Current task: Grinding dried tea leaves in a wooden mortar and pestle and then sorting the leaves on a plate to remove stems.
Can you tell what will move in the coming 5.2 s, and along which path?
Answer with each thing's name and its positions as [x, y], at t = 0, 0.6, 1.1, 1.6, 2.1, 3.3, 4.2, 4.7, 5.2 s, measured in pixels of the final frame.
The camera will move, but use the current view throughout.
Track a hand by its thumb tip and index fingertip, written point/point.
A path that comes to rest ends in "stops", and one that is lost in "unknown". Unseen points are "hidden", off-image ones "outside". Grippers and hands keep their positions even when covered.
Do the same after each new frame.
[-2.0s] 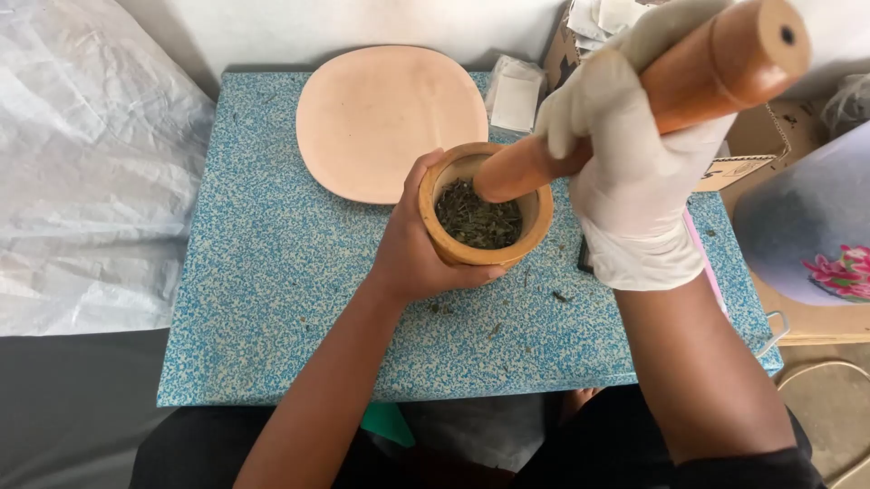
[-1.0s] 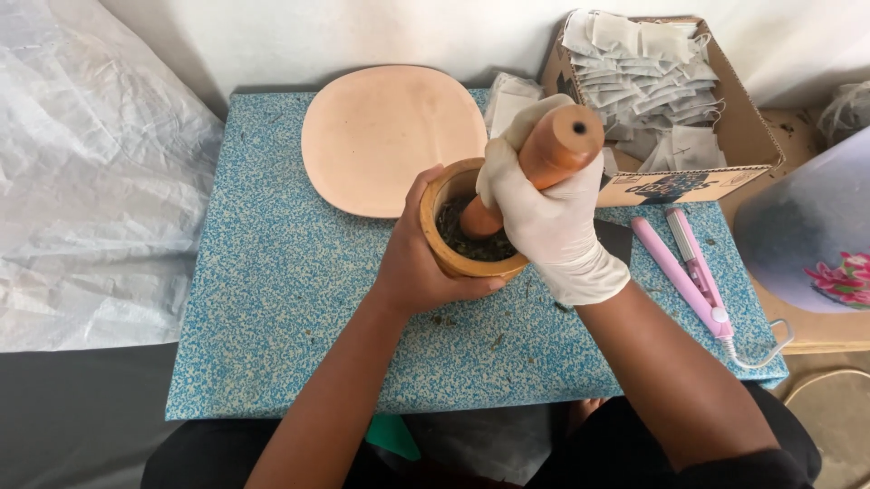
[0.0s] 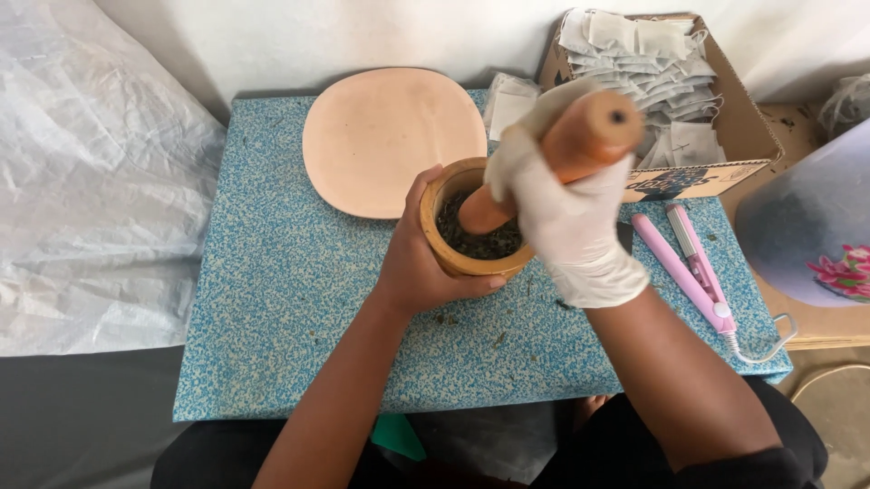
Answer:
wooden pestle: [546, 166] [538, 165] [558, 161] [584, 147] [576, 141] [237, 266] [224, 307] stops
wooden mortar: [478, 223] [479, 222] [481, 221] [484, 220] [484, 227] [483, 228] [483, 228] [471, 234] [465, 234]
clump of dried tea leaves: [478, 232] [478, 232] [478, 232] [478, 232] [478, 232] [478, 232] [478, 232] [478, 232] [463, 244]
left hand: [499, 279]/[446, 168] [500, 281]/[445, 167] [499, 280]/[441, 166] [501, 280]/[444, 165] [477, 277]/[437, 168] [250, 310]/[225, 242] [314, 249]/[279, 199] [460, 207]/[455, 156] [445, 201]/[460, 166]
right hand: [507, 137]/[518, 124] [506, 141]/[530, 134] [532, 143]/[555, 118] [556, 112]/[584, 120] [582, 89]/[615, 100] [244, 275]/[259, 225] [301, 277]/[287, 206] [440, 210]/[460, 188] [451, 201]/[444, 187]

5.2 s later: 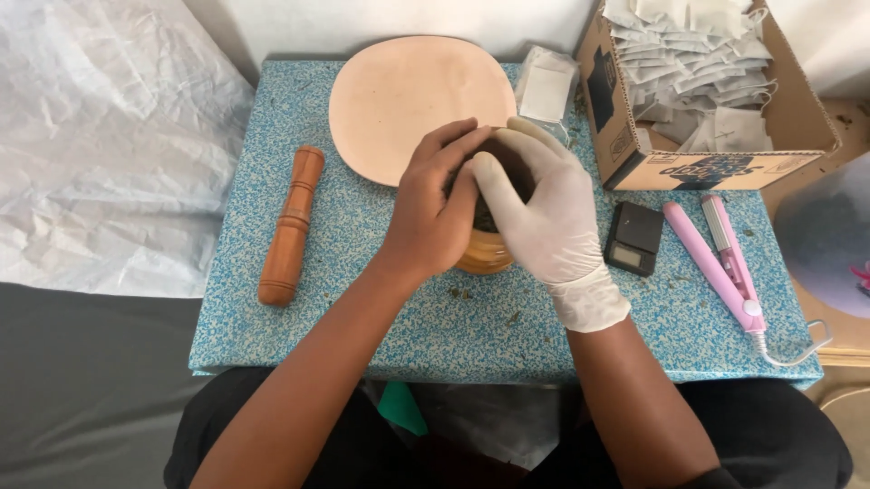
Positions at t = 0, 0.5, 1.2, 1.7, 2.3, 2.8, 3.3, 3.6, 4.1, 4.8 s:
wooden mortar: [489, 201] [371, 206] [295, 204] [272, 195] stops
peach plate: [423, 110] [423, 110] [423, 110] [423, 110] [423, 110] [423, 110] [430, 121] [460, 177] [480, 202] [482, 217]
clump of dried tea leaves: [487, 211] [371, 202] [291, 204] [263, 194] [280, 188] stops
left hand: [472, 163]/[490, 128] [345, 167]/[362, 132] [262, 167]/[224, 116] [231, 153]/[238, 131] [243, 151]/[216, 117] [460, 191]/[457, 150] [476, 192]/[477, 192] [526, 244]/[531, 243] [428, 161]/[423, 135] [416, 163]/[417, 137]
right hand: [479, 159]/[473, 147] [342, 163]/[338, 161] [270, 148]/[278, 139] [250, 129]/[261, 133] [294, 142]/[310, 108] [463, 167]/[472, 130] [490, 159]/[497, 139] [496, 182]/[527, 142] [528, 188]/[537, 183] [496, 211]/[471, 201]

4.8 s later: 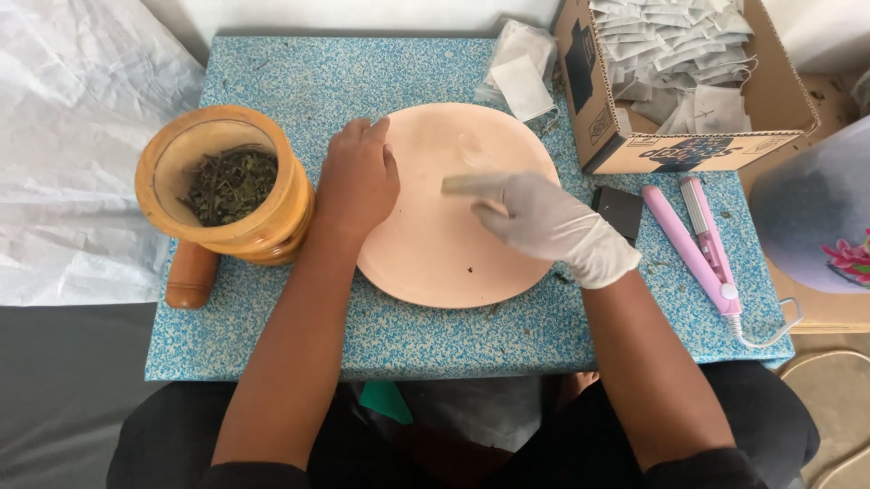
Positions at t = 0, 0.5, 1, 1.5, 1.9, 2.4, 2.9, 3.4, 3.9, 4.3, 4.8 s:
left hand: [384, 150]/[385, 122] [384, 148]/[390, 118] [382, 139]/[380, 100] [380, 121]/[369, 85] [381, 122]/[368, 85] [335, 103]/[346, 70] [341, 113]/[356, 88] [346, 114]/[355, 86] [345, 115]/[354, 87] [343, 110]/[351, 86] [347, 107]/[352, 87]
right hand: [470, 202]/[443, 191] [479, 199]/[490, 189] [431, 165]/[464, 127] [404, 208]/[431, 162] [495, 171]/[498, 151] [422, 248]/[390, 225] [396, 252]/[372, 207] [420, 230]/[425, 162] [408, 254]/[378, 214] [390, 262]/[357, 217] [391, 253]/[366, 209]

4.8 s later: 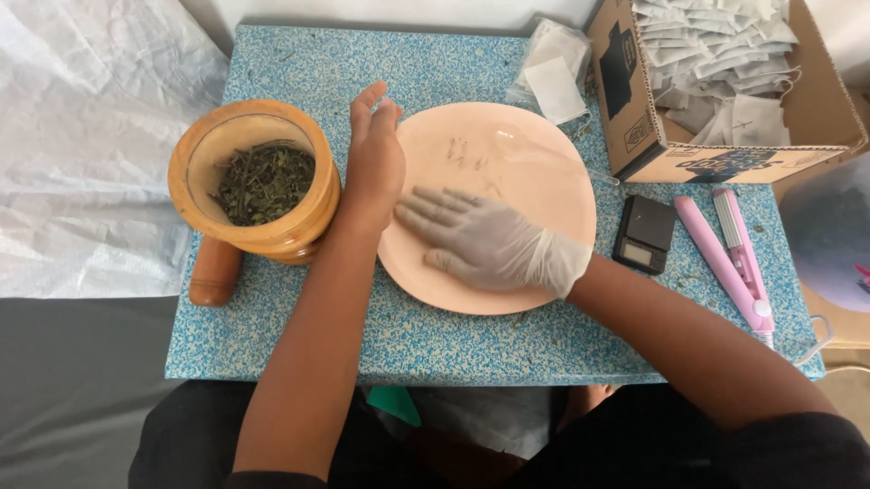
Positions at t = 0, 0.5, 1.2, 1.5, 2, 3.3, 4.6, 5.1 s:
left hand: [383, 106]/[386, 85] [388, 107]/[387, 84] [388, 107]/[388, 86] [388, 107]/[389, 86] [390, 108]/[392, 83] [393, 106]/[390, 79] [445, 126]/[465, 83] [282, 211]/[143, 119]
right hand: [422, 257]/[396, 211] [477, 247]/[465, 192] [449, 233]/[478, 174] [423, 215]/[455, 149] [422, 213]/[466, 147] [473, 204]/[452, 174] [429, 146]/[415, 118] [281, 182]/[253, 155]

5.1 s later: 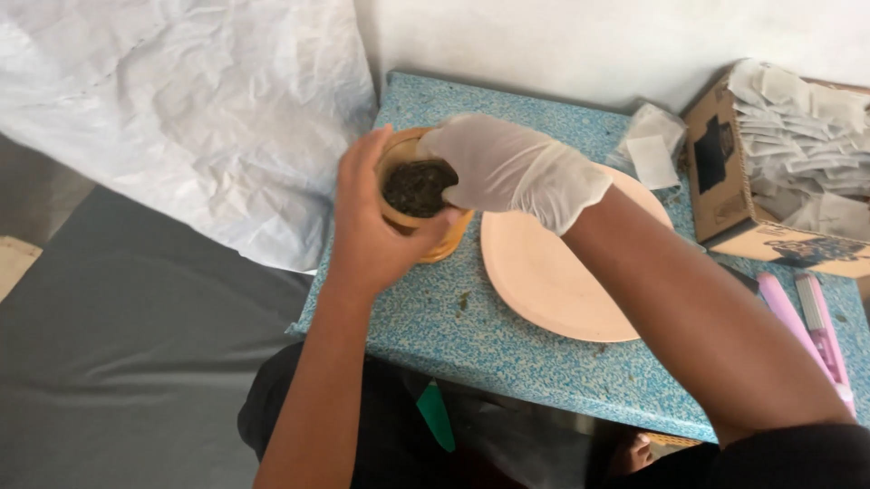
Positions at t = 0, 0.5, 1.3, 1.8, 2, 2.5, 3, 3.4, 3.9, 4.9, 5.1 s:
wooden mortar: [423, 193] [418, 190] [452, 193] [456, 197] [455, 196] [453, 194] [454, 195] [450, 194] [452, 194] stops
clump of dried tea leaves: [419, 187] [419, 187] [436, 199] [442, 201] [439, 201] [435, 202] [434, 204] [430, 202] [432, 200] [447, 187] [446, 183]
left hand: [452, 212]/[388, 129] [464, 229]/[336, 143] [493, 241]/[394, 160] [498, 239]/[403, 163] [498, 238]/[406, 163] [496, 236]/[401, 164] [499, 231]/[406, 167] [496, 229]/[398, 165] [498, 229]/[401, 163] [501, 227]/[402, 157] [500, 228]/[397, 155]
right hand: [440, 192]/[419, 169] [398, 195]/[381, 174] [435, 211]/[420, 189] [443, 216]/[431, 197] [437, 215]/[428, 196] [432, 212]/[424, 195] [436, 212]/[431, 196] [429, 212]/[426, 197] [434, 212]/[432, 198] [462, 200]/[457, 185] [464, 195]/[458, 182]

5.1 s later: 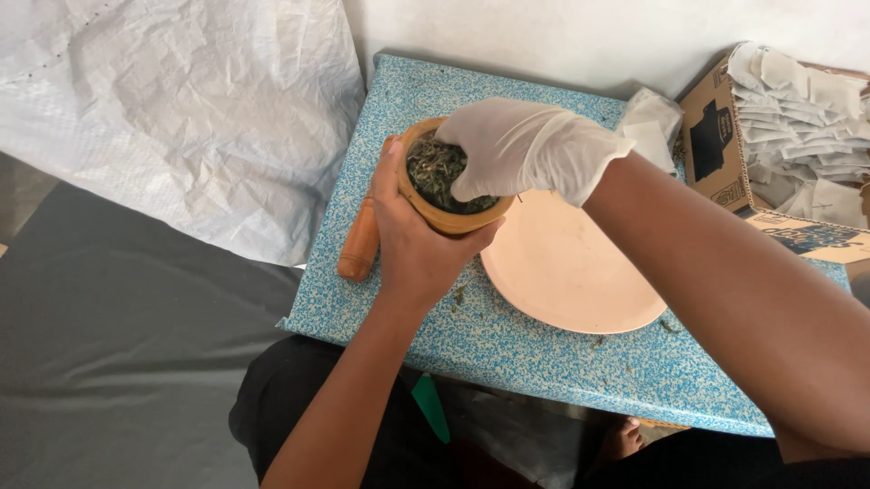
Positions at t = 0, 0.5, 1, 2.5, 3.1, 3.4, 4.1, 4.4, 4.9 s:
wooden mortar: [453, 181] [451, 180] [455, 177] [451, 181] [453, 180] [454, 180] [498, 173] [577, 147] [638, 141]
clump of dried tea leaves: [440, 171] [443, 162] [463, 147] [547, 242] [548, 245] [546, 245] [560, 259] stops
left hand: [499, 219]/[390, 143] [495, 218]/[382, 145] [502, 215]/[383, 137] [497, 223]/[366, 147] [498, 223]/[371, 147] [498, 223]/[371, 144] [529, 228]/[506, 137] [629, 201]/[673, 202] [646, 209]/[710, 230]
right hand: [461, 185]/[453, 170] [464, 176]/[458, 155] [489, 159]/[483, 138] [610, 263]/[561, 226] [572, 262]/[551, 224] [575, 259]/[565, 213] [604, 232]/[601, 179] [653, 240]/[633, 206] [664, 253]/[653, 227]

